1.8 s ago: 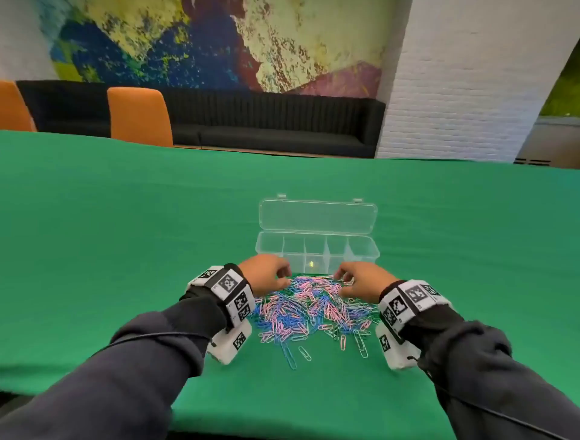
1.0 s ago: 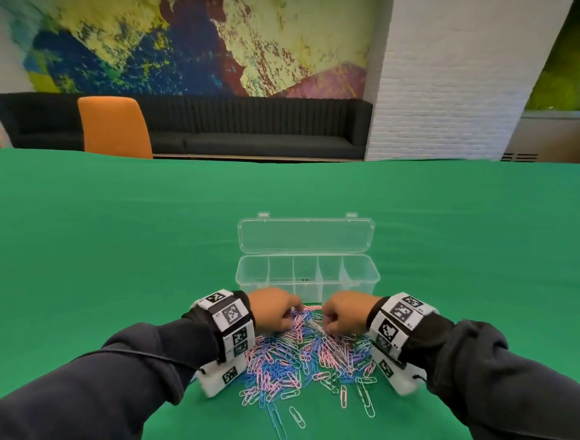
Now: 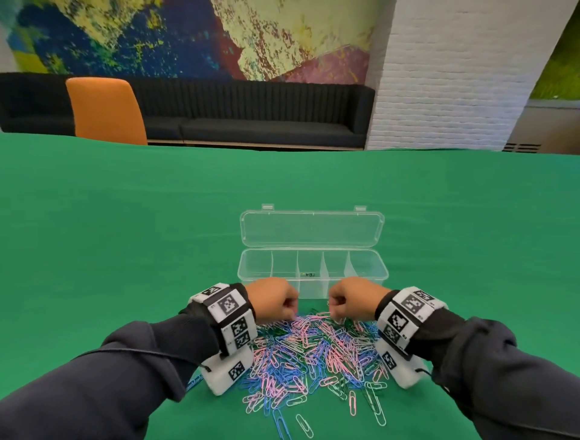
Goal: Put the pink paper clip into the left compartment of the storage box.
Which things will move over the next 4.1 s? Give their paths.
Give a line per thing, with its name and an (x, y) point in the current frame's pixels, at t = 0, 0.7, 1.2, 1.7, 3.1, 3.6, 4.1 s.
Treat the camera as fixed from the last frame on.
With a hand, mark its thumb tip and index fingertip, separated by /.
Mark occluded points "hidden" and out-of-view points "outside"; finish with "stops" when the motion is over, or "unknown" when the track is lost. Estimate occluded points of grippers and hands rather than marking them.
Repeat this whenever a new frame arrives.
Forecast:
small bunch of pink paper clips: hidden (295, 316) (265, 311) (280, 312) (297, 318) (289, 313) (284, 315)
left hand: (295, 310)/(294, 310) (288, 288)/(315, 301) (265, 296)/(282, 292) (271, 284)/(296, 291) (290, 287)/(313, 296) (279, 288)/(299, 290) (275, 290)/(291, 292)
right hand: (330, 309)/(330, 314) (322, 290)/(320, 290) (318, 314)/(320, 314) (296, 282)/(293, 280) (324, 278)/(324, 281) (333, 304)/(332, 305) (329, 301)/(331, 305)

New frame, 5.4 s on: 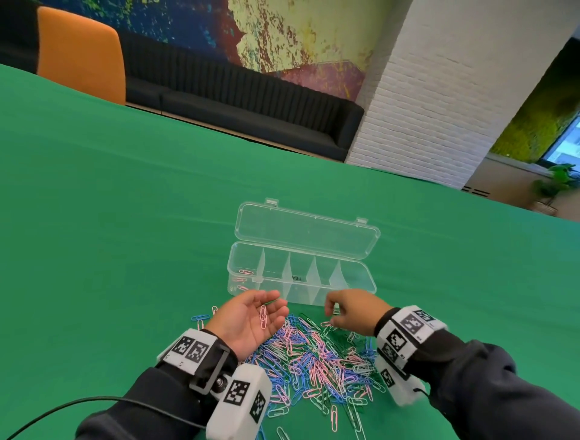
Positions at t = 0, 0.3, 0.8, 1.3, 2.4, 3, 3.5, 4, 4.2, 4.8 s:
small bunch of pink paper clips: (264, 317) (266, 320) (275, 325) (273, 323) (276, 327) (269, 325) (271, 321) (246, 275) stops
left hand: (268, 292)/(283, 294) (267, 291)/(285, 296) (273, 297)/(296, 304) (272, 295)/(295, 302) (274, 297)/(297, 307) (266, 295)/(289, 300) (265, 290)/(287, 298) (233, 209)/(254, 220) (222, 216)/(243, 224) (285, 325)/(294, 309)
right hand: (329, 317)/(326, 315) (328, 320)/(330, 322) (346, 318)/(337, 309) (344, 325)/(343, 320) (323, 300)/(330, 307) (346, 338)/(350, 339) (322, 286)/(322, 289) (338, 298)/(333, 299) (349, 290)/(343, 291) (343, 295)/(335, 295)

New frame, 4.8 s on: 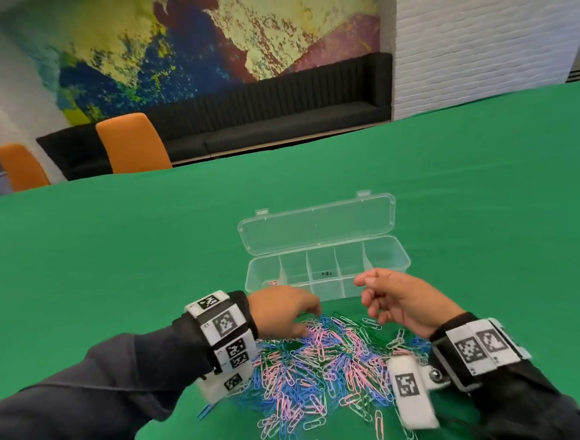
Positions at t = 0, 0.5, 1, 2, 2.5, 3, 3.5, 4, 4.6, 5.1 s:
handful of pink and blue paper clips: hidden (324, 316) (311, 309) (271, 327) (253, 320) (256, 323) (258, 329) (258, 329) (252, 328) (261, 324)
blue paper clip: hidden hidden hidden (265, 336) (247, 329) (251, 331) (253, 337) (252, 335) (250, 334) (256, 331)
left hand: (311, 328)/(321, 308) (331, 326)/(334, 316) (320, 294)/(325, 293) (254, 293)/(288, 303) (242, 291)/(266, 299) (244, 294)/(274, 297) (249, 294)/(275, 309) (248, 295)/(271, 306) (236, 286)/(261, 300) (244, 291)/(274, 301)
right hand: (363, 281)/(353, 284) (351, 285)/(344, 285) (357, 281)/(351, 283) (274, 311)/(273, 308) (258, 285)/(267, 290) (266, 304)/(266, 301) (273, 316)/(268, 313) (264, 301)/(262, 302) (255, 309)/(253, 307) (253, 265)/(257, 261)

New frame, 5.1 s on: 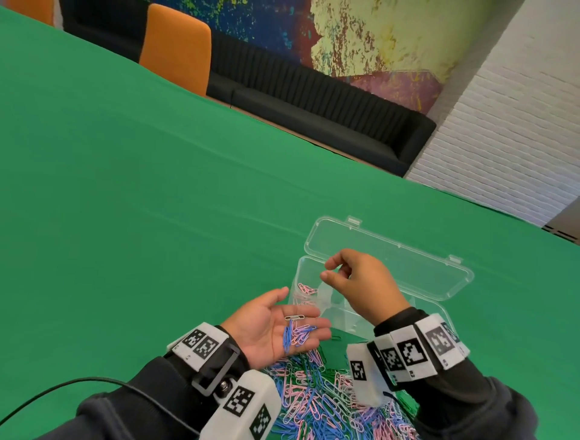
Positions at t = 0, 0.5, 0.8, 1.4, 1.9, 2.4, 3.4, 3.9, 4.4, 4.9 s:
handful of pink and blue paper clips: (298, 334) (303, 338) (304, 338) (303, 337) (302, 330) (310, 329) (311, 332) (308, 329) (312, 340) (318, 343)
blue paper clip: (287, 337) (290, 340) (291, 341) (293, 339) (301, 333) (329, 304) (337, 301) stops
left hand: (292, 290)/(322, 317) (294, 287)/(331, 319) (296, 291)/(334, 323) (293, 285)/(329, 315) (287, 287)/(326, 303) (287, 287)/(326, 304) (285, 287)/(329, 311) (288, 286)/(336, 308) (292, 297)/(330, 317) (293, 291)/(344, 318)
right hand: (320, 270)/(326, 268) (317, 329)/(318, 324) (326, 326)/(329, 328) (329, 315)/(334, 313) (304, 337)/(309, 338) (330, 304)/(336, 313) (318, 345)/(318, 343) (309, 327)/(312, 329) (362, 300)/(370, 310) (328, 334)/(325, 330)

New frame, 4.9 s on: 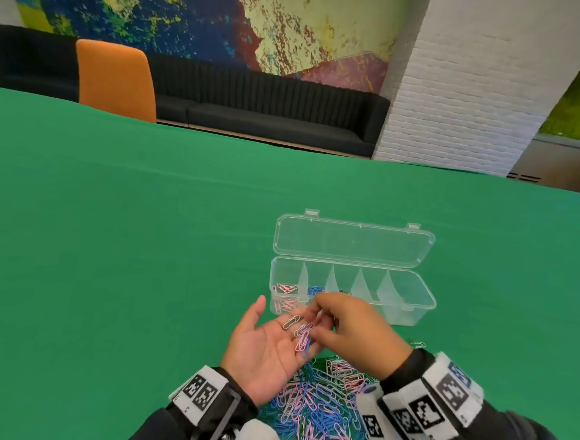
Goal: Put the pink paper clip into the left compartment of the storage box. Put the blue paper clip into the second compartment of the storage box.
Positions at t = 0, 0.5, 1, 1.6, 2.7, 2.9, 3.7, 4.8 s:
left hand: (268, 294)/(322, 307) (268, 294)/(320, 314) (267, 292)/(318, 307) (268, 296)/(315, 312) (263, 291)/(315, 308) (267, 293)/(313, 310) (273, 299)/(314, 313) (390, 248)/(397, 237)
right hand: (310, 325)/(305, 323) (315, 323)/(318, 324) (299, 345)/(293, 336) (328, 296)/(332, 299) (303, 345)/(303, 340) (294, 334)/(300, 337) (315, 288)/(311, 290) (456, 300)/(455, 295)

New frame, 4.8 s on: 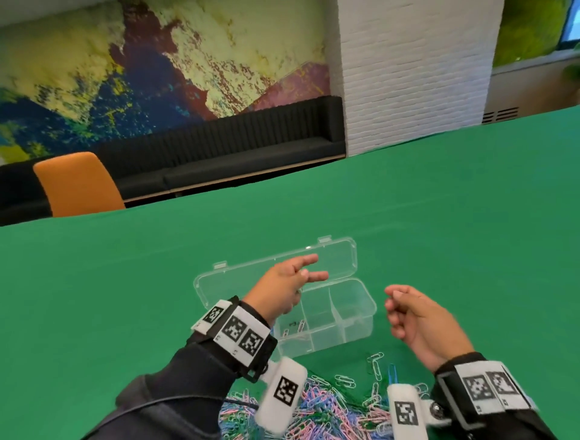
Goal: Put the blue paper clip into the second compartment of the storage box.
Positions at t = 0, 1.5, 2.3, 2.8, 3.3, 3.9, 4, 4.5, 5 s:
left hand: (305, 270)/(315, 254) (242, 321)/(272, 331) (251, 326)/(271, 332) (254, 318)/(263, 322) (263, 328)/(254, 329) (280, 321)/(267, 327) (283, 318)/(268, 322) (278, 309)/(277, 322) (272, 317)/(271, 323)
right hand: (392, 297)/(386, 293) (376, 307)/(369, 307) (395, 302)/(389, 299) (401, 300)/(397, 298) (397, 299)/(394, 297) (398, 301)/(392, 298) (398, 301)/(392, 298) (389, 303)/(383, 300) (389, 305)/(384, 300)

